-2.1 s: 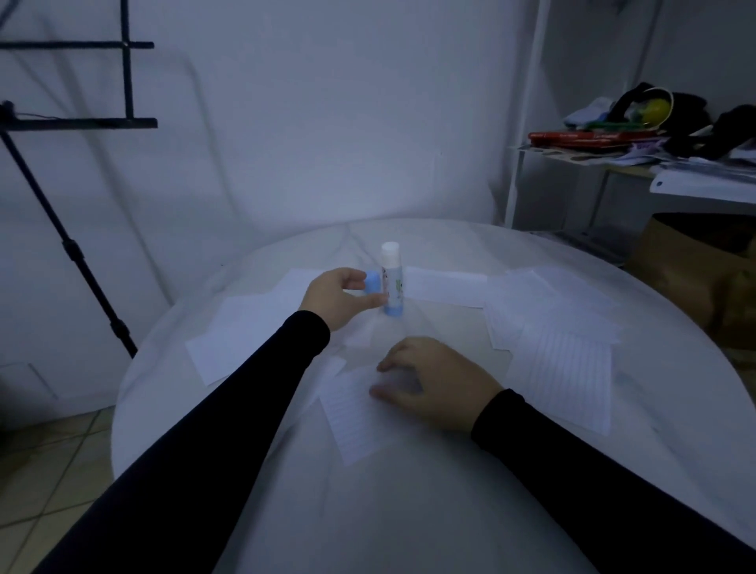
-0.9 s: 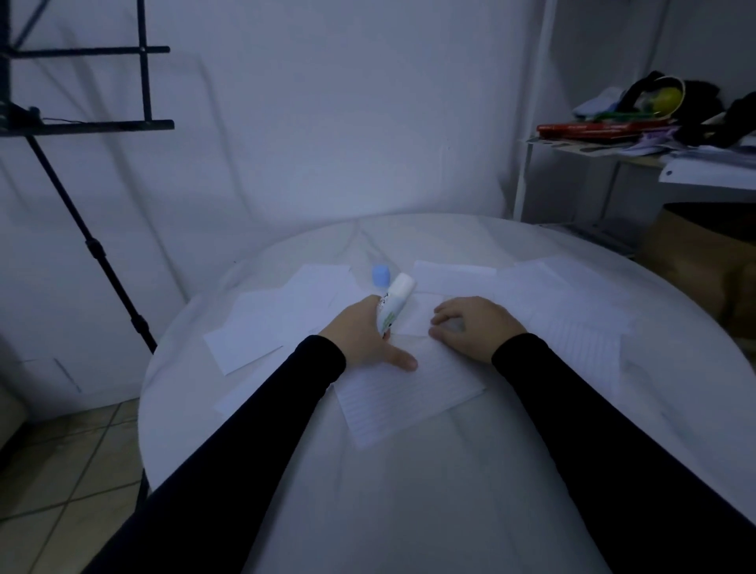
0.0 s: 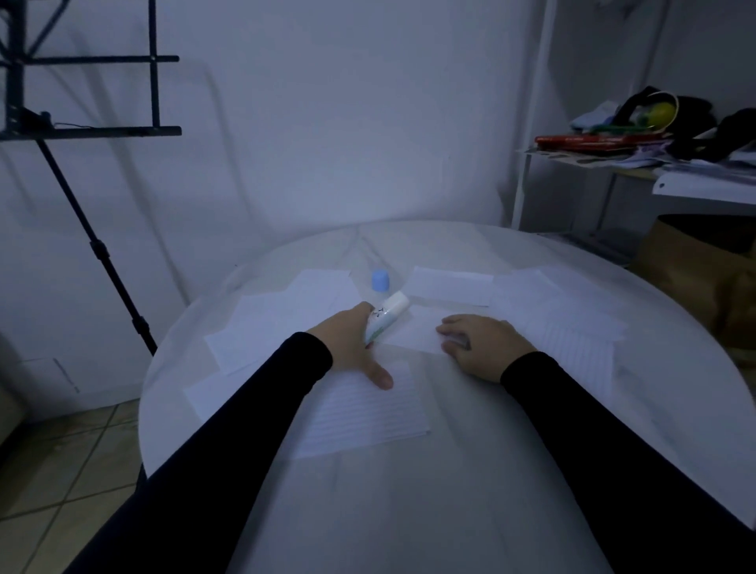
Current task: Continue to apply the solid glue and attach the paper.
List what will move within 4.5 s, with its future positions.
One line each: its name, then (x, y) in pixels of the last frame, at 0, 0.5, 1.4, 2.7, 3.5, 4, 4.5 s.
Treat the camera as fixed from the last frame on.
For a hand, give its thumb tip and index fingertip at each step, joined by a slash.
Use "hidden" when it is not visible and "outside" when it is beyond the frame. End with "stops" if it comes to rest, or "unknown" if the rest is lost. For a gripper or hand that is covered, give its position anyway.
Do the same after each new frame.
white and blue glue stick: (383, 318) (409, 276) (421, 284) (447, 279) (451, 288) (425, 292) (401, 297)
blank white paper piece: (422, 330) (425, 342) (442, 345) (442, 345) (436, 352) (427, 352) (427, 349)
left hand: (391, 383)/(376, 331) (409, 301)/(400, 264) (427, 274)/(406, 250) (452, 281)/(449, 247) (452, 289)/(457, 254) (428, 293)/(430, 259) (402, 298)/(409, 263)
right hand: (443, 337)/(437, 321) (447, 342)/(446, 320) (454, 352)/(456, 328) (456, 350)/(454, 330) (444, 343)/(463, 337) stops

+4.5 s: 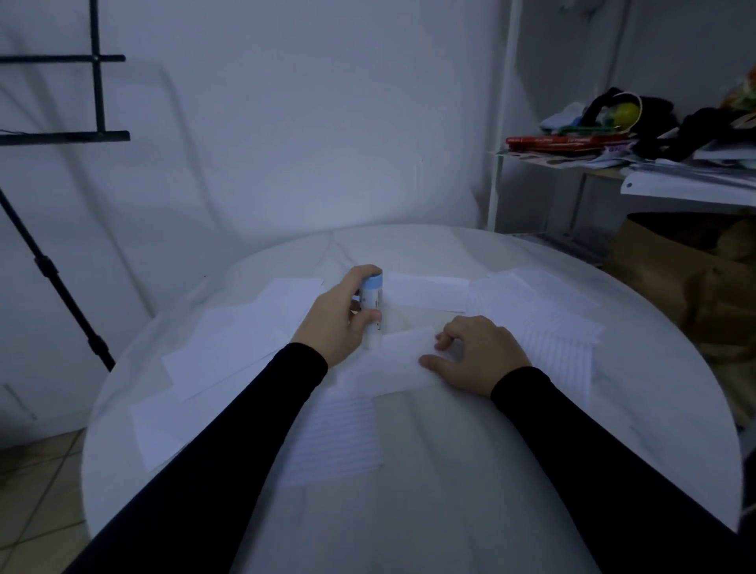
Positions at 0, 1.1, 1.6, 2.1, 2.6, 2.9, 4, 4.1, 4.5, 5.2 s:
white and blue glue stick: (372, 308) (361, 285) (451, 321) (454, 323) (429, 324) (400, 324) (337, 309) (343, 317) (353, 323) (352, 294)
blank white paper piece: (402, 361) (404, 348) (436, 357) (389, 345) stops
left hand: (374, 309)/(379, 272) (368, 286)/(344, 241) (457, 324)/(455, 274) (455, 328)/(461, 278) (430, 328)/(438, 278) (401, 329)/(408, 278) (346, 315)/(339, 265) (352, 322)/(350, 273) (361, 329)/(363, 282) (358, 298)/(360, 257)
right hand: (422, 357)/(442, 350) (441, 334)/(452, 341) (458, 350)/(448, 344) (457, 347)/(447, 339) (455, 348)/(445, 336) (454, 348)/(446, 337) (436, 332)/(429, 327) (404, 339)/(406, 331) (379, 345)/(396, 335) (378, 346)/(395, 335)

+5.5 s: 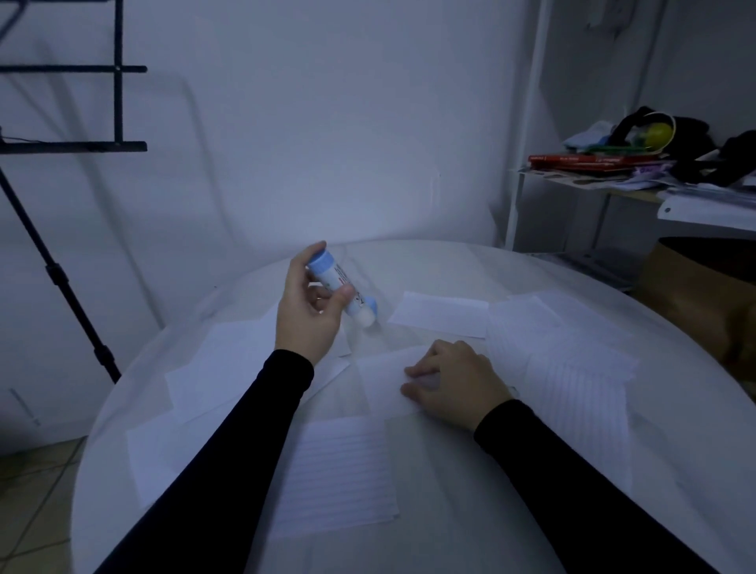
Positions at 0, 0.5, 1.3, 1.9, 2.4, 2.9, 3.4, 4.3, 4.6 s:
white and blue glue stick: (341, 288) (372, 309) (440, 308) (434, 314) (407, 322) (373, 326) (346, 335) (363, 333) (363, 329)
blank white paper piece: (396, 379) (405, 389) (415, 401) (413, 399) (413, 399) (413, 399) (413, 399) (413, 387) (436, 433)
left hand: (349, 288)/(329, 247) (381, 310)/(369, 265) (448, 310)/(450, 265) (438, 319)/(446, 276) (410, 325)/(421, 283) (383, 330)/(384, 289) (346, 338)/(342, 313) (377, 349)/(362, 336) (366, 316)/(343, 310)
right hand: (401, 381)/(405, 369) (409, 386)/(414, 363) (414, 408)/(410, 384) (417, 406)/(411, 383) (420, 409)/(413, 387) (421, 412)/(412, 392) (424, 410)/(414, 390) (410, 388)/(411, 370) (432, 366)/(430, 349)

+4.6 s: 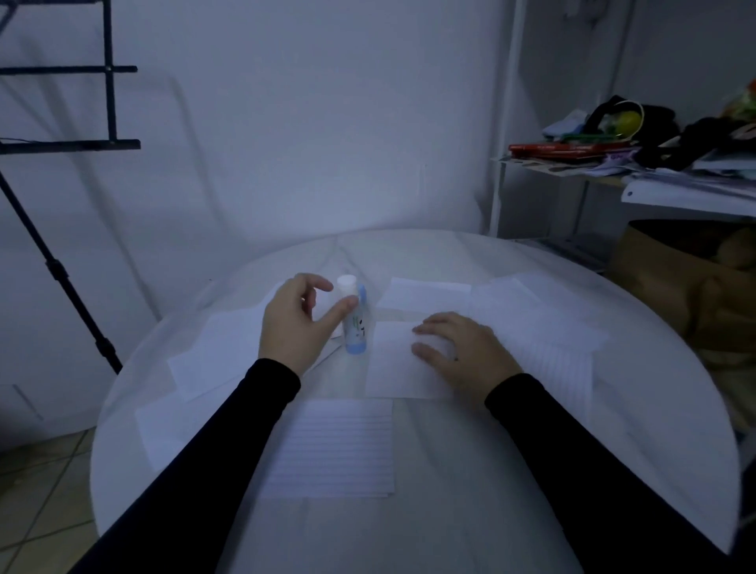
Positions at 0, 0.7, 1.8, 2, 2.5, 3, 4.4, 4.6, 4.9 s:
lined paper piece: (559, 379) (538, 384) (428, 346) (429, 343) (426, 353) (427, 361) stops
left hand: (353, 298)/(331, 293) (446, 382)/(437, 354) (412, 348)/(394, 325) (414, 354)/(396, 336) (408, 361)/(402, 358) (415, 373)/(401, 366) (424, 339)/(421, 319) (420, 343)/(412, 341) (421, 341)/(405, 342)
right hand: (414, 342)/(413, 328) (510, 365)/(522, 327) (451, 312)/(465, 322) (442, 310)/(464, 314) (440, 310)/(451, 308) (438, 320)/(449, 310) (440, 350)/(435, 329) (435, 353)/(435, 328) (439, 349)/(445, 327)

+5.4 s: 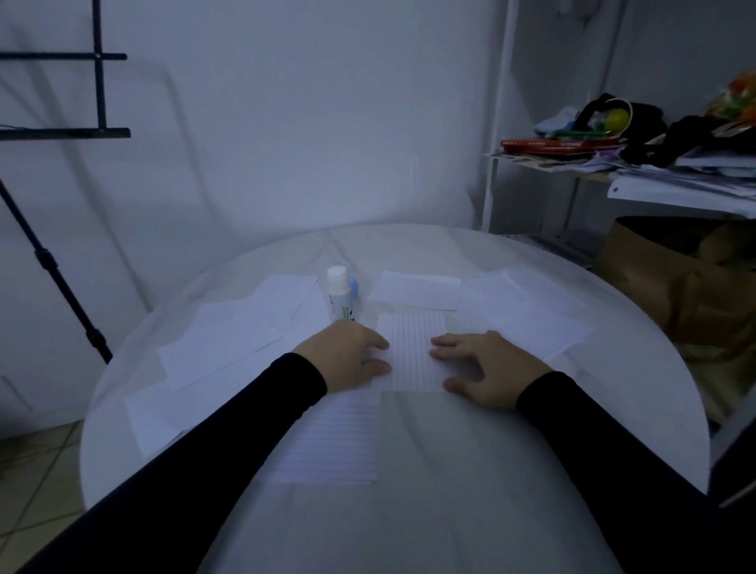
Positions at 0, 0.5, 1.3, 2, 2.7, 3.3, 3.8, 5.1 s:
white and blue glue stick: (341, 303) (342, 305) (337, 302) (347, 293) (344, 290) (344, 290) (344, 290) (414, 298)
lined paper piece: (413, 352) (402, 341) (392, 355) (388, 342) (357, 342) (302, 431) (331, 440) (331, 440)
blank white paper piece: hidden hidden hidden hidden hidden (286, 348) (286, 348) (363, 349)
left hand: (390, 361)/(384, 344) (361, 313)/(342, 302) (354, 314)/(341, 308) (365, 307)/(348, 293) (332, 321)/(299, 335) (262, 414)/(258, 384) (283, 369)/(277, 354) (360, 351)/(361, 330)
right hand: (439, 379)/(425, 343) (410, 366)/(408, 332) (400, 376)/(404, 337) (423, 364)/(409, 327) (387, 327)/(398, 292) (341, 392)/(346, 390) (333, 358)/(344, 344) (404, 303)/(416, 283)

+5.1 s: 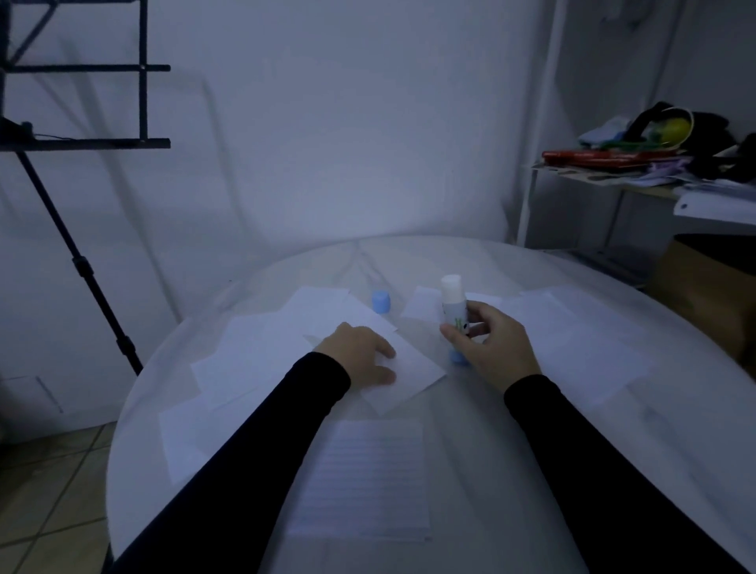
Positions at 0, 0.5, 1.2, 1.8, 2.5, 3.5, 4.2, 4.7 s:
white and blue glue stick: (456, 320) (468, 313) (424, 301) (411, 276) (436, 301) (428, 298) (386, 310) (441, 337)
blank white paper piece: (399, 373) (430, 375) (435, 376) (429, 375) stops
left hand: (396, 374)/(396, 351) (423, 385)/(426, 356) (419, 311)/(418, 307) (415, 264)/(399, 256) (444, 288)/(442, 253) (429, 302)/(436, 258) (387, 311)/(398, 268) (448, 340)/(453, 283)
right hand: (445, 325)/(457, 303) (457, 319)/(470, 298) (435, 337)/(442, 328) (437, 365)/(437, 342) (437, 368)/(440, 342) (433, 368)/(440, 346) (433, 370)/(438, 347) (448, 366)/(452, 339)

